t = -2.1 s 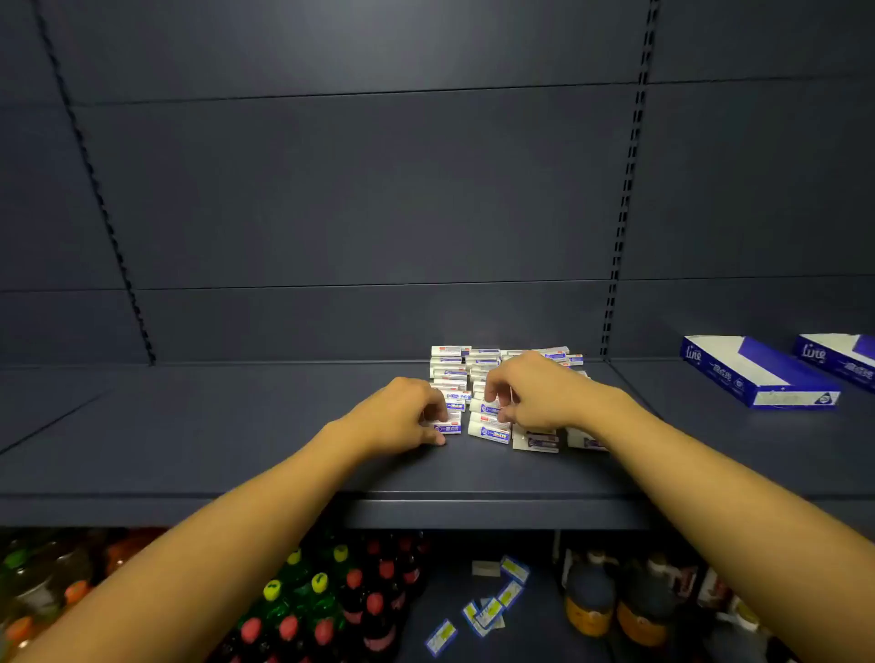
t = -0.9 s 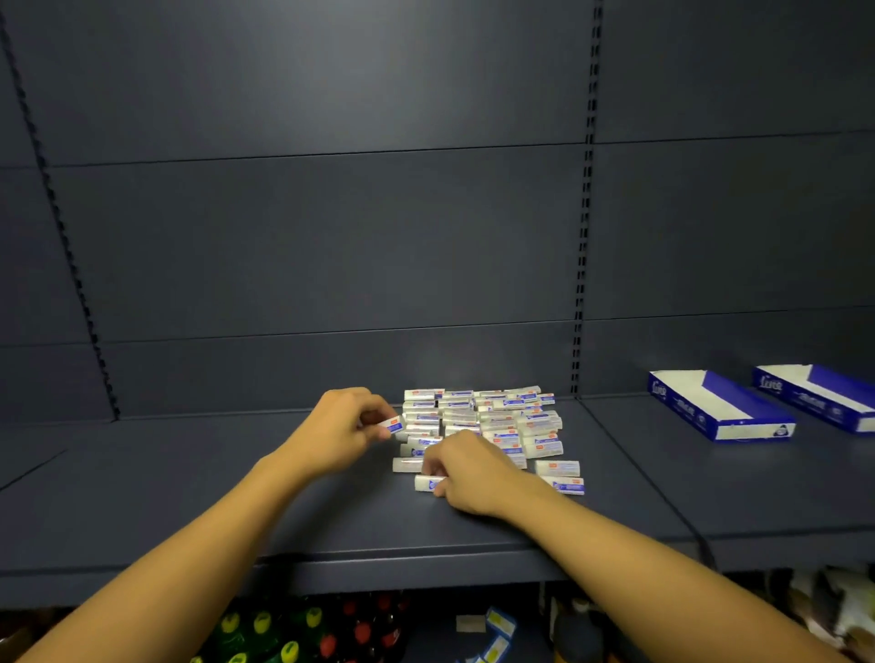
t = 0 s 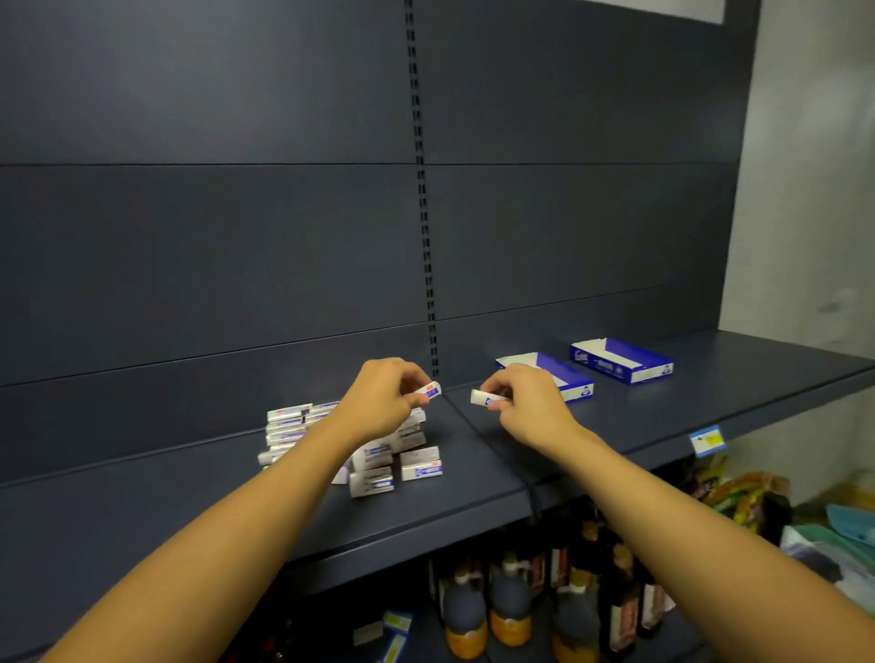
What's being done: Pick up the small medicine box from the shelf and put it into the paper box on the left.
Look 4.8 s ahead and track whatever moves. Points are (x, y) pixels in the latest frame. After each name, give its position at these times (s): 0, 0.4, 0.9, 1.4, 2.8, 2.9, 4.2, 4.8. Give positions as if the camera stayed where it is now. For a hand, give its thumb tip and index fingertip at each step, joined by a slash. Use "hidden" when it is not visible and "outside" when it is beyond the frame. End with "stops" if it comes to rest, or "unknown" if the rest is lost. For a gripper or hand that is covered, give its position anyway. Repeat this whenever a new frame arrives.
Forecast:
small white and blue medicine box: (429, 391) (527, 393) (550, 376) (524, 349) (517, 365) stops
small white and blue medicine box: (485, 398) (598, 393) (615, 376) (569, 344) (535, 357) (534, 358) hidden (534, 365)
left hand: (425, 398)/(429, 390) (526, 400)/(526, 389) (549, 379)/(546, 371) (523, 353)/(520, 348) (511, 359)/(510, 361) (508, 361)/(509, 363) (503, 360)/(504, 362) (473, 353)/(472, 357)
right hand: (494, 403)/(485, 397) (605, 399)/(598, 391) (616, 378)/(610, 370) (572, 346)/(568, 338) (537, 357)/(533, 355) (538, 357)/(532, 355) (531, 354)/(524, 357) (535, 337)/(526, 337)

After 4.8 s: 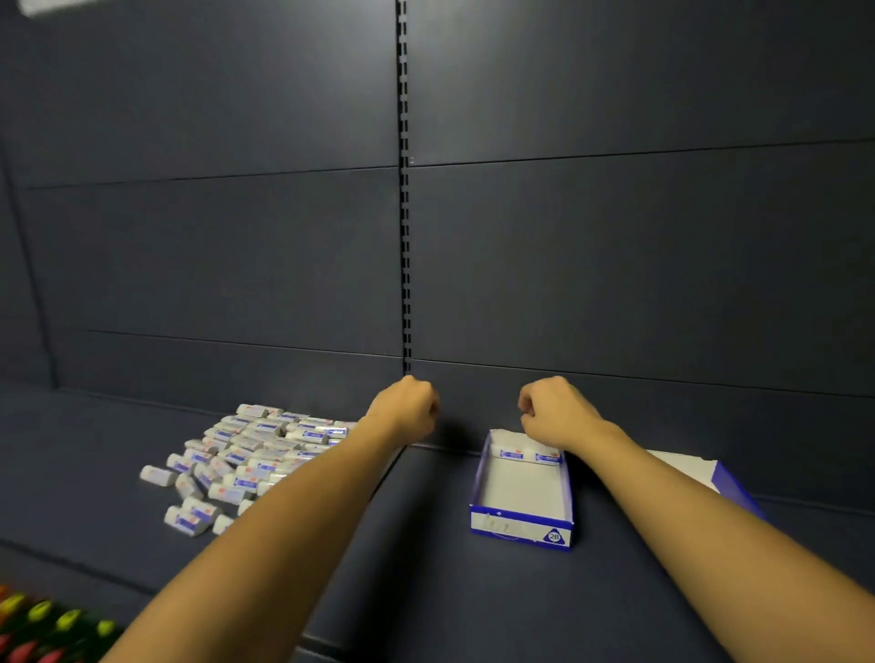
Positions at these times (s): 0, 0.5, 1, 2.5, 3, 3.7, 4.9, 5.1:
small white and blue medicine box: hidden hidden hidden (183, 448) (151, 423) (195, 436) (390, 493) (422, 495)
small white and blue medicine box: hidden hidden hidden (194, 477) (184, 472) (225, 444) (482, 525) (502, 541)
left hand: (423, 413)/(429, 417) (279, 441)/(285, 428) (105, 477)/(133, 463) (166, 444)/(184, 438) (138, 421)/(153, 418) (183, 432)/(199, 430) (371, 487)/(391, 483) (405, 488)/(422, 481)
right hand: (531, 418)/(523, 413) (414, 443)/(413, 434) (287, 471)/(290, 469) (209, 457)/(210, 453) (198, 476)/(200, 467) (227, 458)/(236, 444) (479, 547)/(494, 521) (506, 560)/(513, 535)

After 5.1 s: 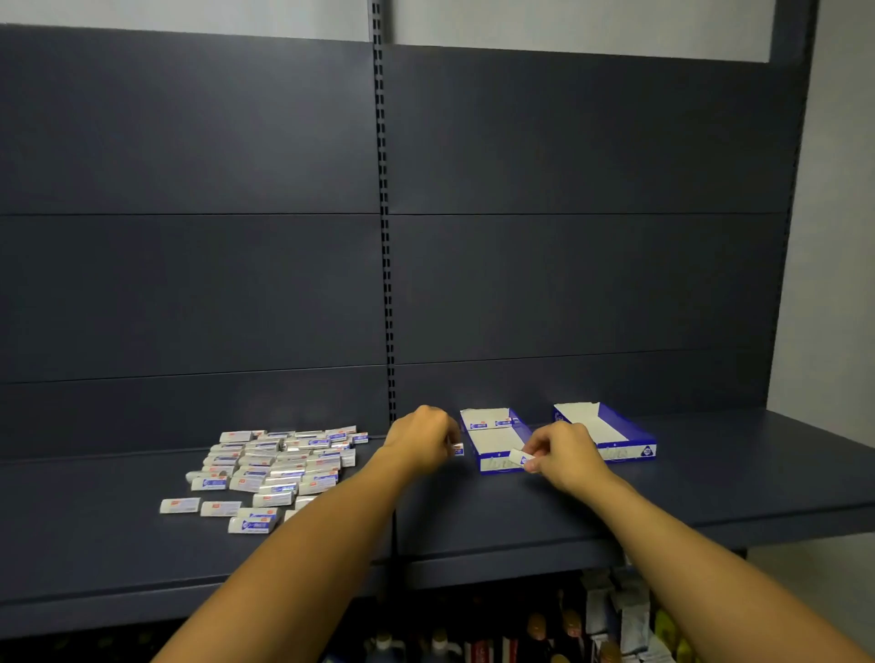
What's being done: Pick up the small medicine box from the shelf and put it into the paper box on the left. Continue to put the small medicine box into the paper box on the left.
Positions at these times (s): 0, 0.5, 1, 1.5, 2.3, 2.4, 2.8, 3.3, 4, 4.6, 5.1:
small white and blue medicine box: (457, 448) (480, 416) (488, 410) (486, 421) (485, 425) stops
small white and blue medicine box: (521, 458) (527, 428) (508, 403) (497, 407) (496, 423) (496, 425) (495, 429) (496, 428) stops
left hand: (445, 446)/(453, 440) (475, 413)/(478, 407) (483, 406)/(484, 406) (482, 417)/(481, 416) (473, 420)/(475, 418) (473, 421)/(476, 419) (476, 424)/(475, 420) (476, 422)/(473, 420) (434, 421)/(437, 421) (355, 467)/(360, 471) (196, 492)/(213, 486)
right hand: (525, 469)/(524, 455) (533, 432)/(528, 423) (514, 404)/(512, 401) (506, 408)/(501, 407) (503, 419)/(498, 419) (503, 421)/(497, 421) (500, 425)/(497, 424) (502, 424)/(500, 424) (513, 417)/(501, 407) (437, 461)/(430, 455) (312, 460)/(298, 453)

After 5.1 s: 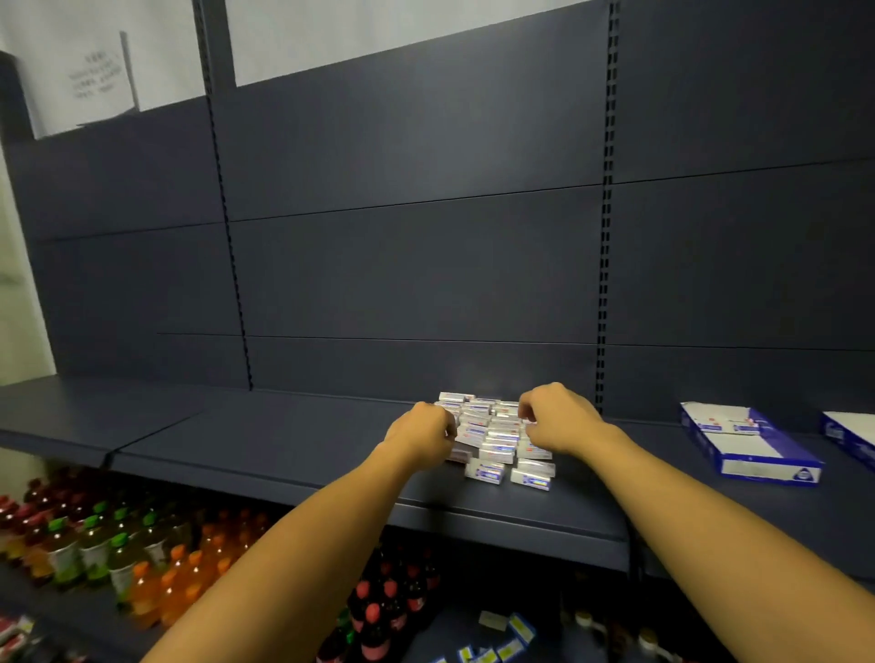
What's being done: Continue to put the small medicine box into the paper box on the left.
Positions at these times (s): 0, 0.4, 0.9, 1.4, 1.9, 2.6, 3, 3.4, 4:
small white and blue medicine box: hidden hidden hidden (436, 436) (427, 434) (443, 412) (513, 415) (598, 418) (698, 453)
small white and blue medicine box: hidden hidden hidden (462, 435) (453, 441) (502, 414) (597, 414) (719, 437) (837, 478)
left hand: (442, 436)/(451, 434) (414, 436)/(426, 429) (429, 438)/(444, 429) (420, 430)/(436, 429) (410, 436)/(426, 428) (433, 410)/(443, 404) (505, 411)/(514, 407) (582, 417)/(592, 414) (683, 452)/(694, 446)
right hand: (540, 426)/(524, 418) (513, 440)/(499, 433) (495, 422)/(482, 419) (480, 436)/(473, 434) (473, 436)/(461, 434) (503, 410)/(499, 403) (607, 414)/(600, 412) (739, 438)/(727, 434) (854, 484)/(842, 474)

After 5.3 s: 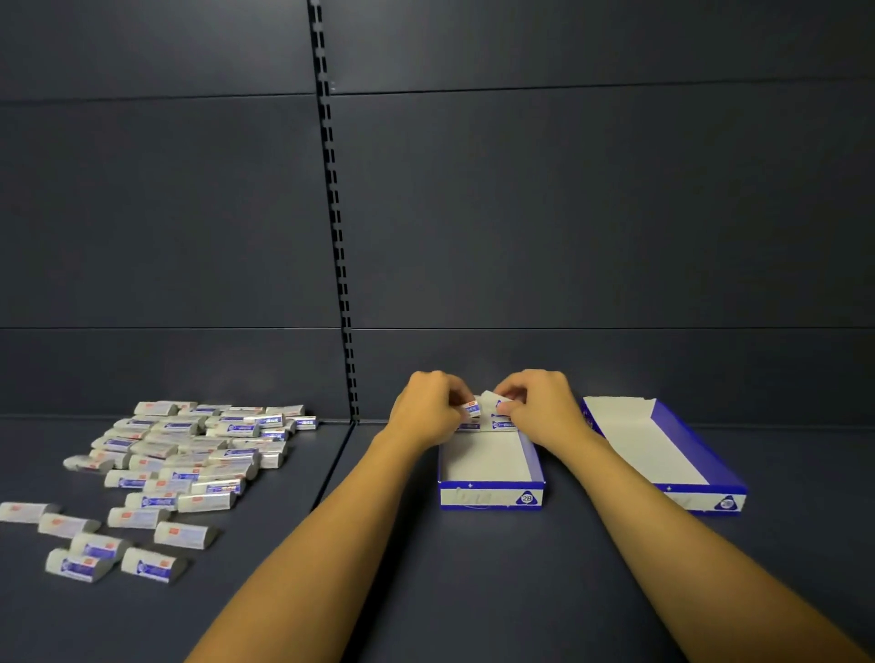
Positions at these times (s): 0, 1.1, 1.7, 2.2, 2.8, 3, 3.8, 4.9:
small white and blue medicine box: (469, 410) (472, 440) (471, 438) (472, 439) (473, 437) (467, 443) stops
small white and blue medicine box: (496, 403) (492, 427) (490, 435) (489, 439) (491, 438) (502, 441) stops
left hand: (457, 410)/(470, 405) (462, 430)/(471, 424) (462, 430)/(467, 426) (457, 426)/(460, 422) (463, 427)/(467, 417) (467, 420)/(462, 401) (191, 470)/(201, 454) (54, 583)/(91, 546)
right hand: (496, 406)/(496, 397) (494, 428)/(489, 420) (502, 428)/(494, 420) (497, 427)/(494, 423) (485, 430)/(488, 420) (487, 400)/(492, 391) (372, 462)/(373, 445) (168, 547)/(156, 533)

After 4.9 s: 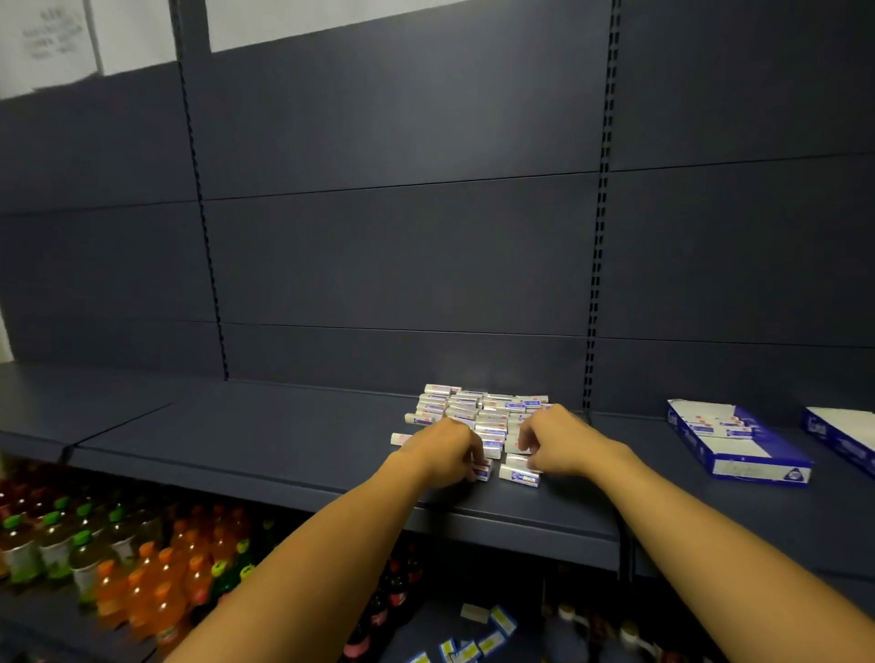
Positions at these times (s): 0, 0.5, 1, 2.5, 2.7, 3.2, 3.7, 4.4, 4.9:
small white and blue medicine box: (479, 472) (465, 447) (523, 457) (720, 419) (715, 413) (714, 410) (705, 422) (706, 435) (707, 436)
small white and blue medicine box: (520, 476) (515, 473) (604, 447) (814, 431) (785, 416) (741, 413) (735, 420) (730, 426) (729, 432)
left hand: (469, 474)/(477, 459) (455, 447)/(462, 444) (509, 455)/(516, 450) (717, 419)/(711, 410) (709, 410)/(709, 404) (705, 406)/(709, 403) (693, 416)/(703, 412) (697, 426)/(702, 421) (699, 430)/(702, 424)
right hand: (541, 461)/(525, 453) (522, 482)/(527, 467) (628, 452)/(614, 445) (843, 438)/(822, 429) (794, 417)/(780, 409) (748, 415)/(740, 409) (740, 422)/(735, 415) (739, 430)/(725, 417) (733, 429)/(728, 419)

